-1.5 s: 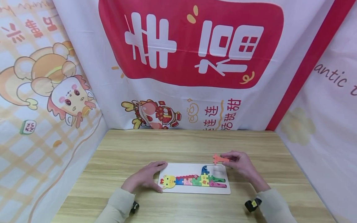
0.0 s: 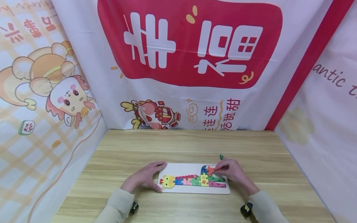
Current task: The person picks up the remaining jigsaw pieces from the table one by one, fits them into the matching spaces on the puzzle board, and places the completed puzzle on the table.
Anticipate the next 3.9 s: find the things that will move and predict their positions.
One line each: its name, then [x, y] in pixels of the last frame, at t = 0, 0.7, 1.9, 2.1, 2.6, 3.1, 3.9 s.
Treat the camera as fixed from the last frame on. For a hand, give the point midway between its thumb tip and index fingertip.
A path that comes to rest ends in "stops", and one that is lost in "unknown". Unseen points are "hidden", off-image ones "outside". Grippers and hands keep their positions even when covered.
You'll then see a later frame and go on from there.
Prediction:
right hand: [213, 171] [213, 172] [216, 165] [220, 160] [223, 160] [224, 161] [219, 156]

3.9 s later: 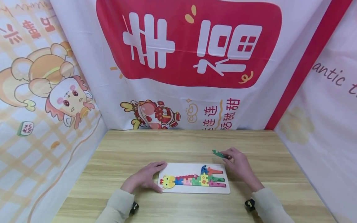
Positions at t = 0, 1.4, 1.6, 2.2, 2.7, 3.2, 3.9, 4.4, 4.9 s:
dark green jigsaw piece: [219, 154] [219, 154] [219, 156] [220, 156] [216, 160] [213, 165] stops
right hand: [219, 155] [220, 154] [220, 155] [220, 156] [216, 160] [212, 165] stops

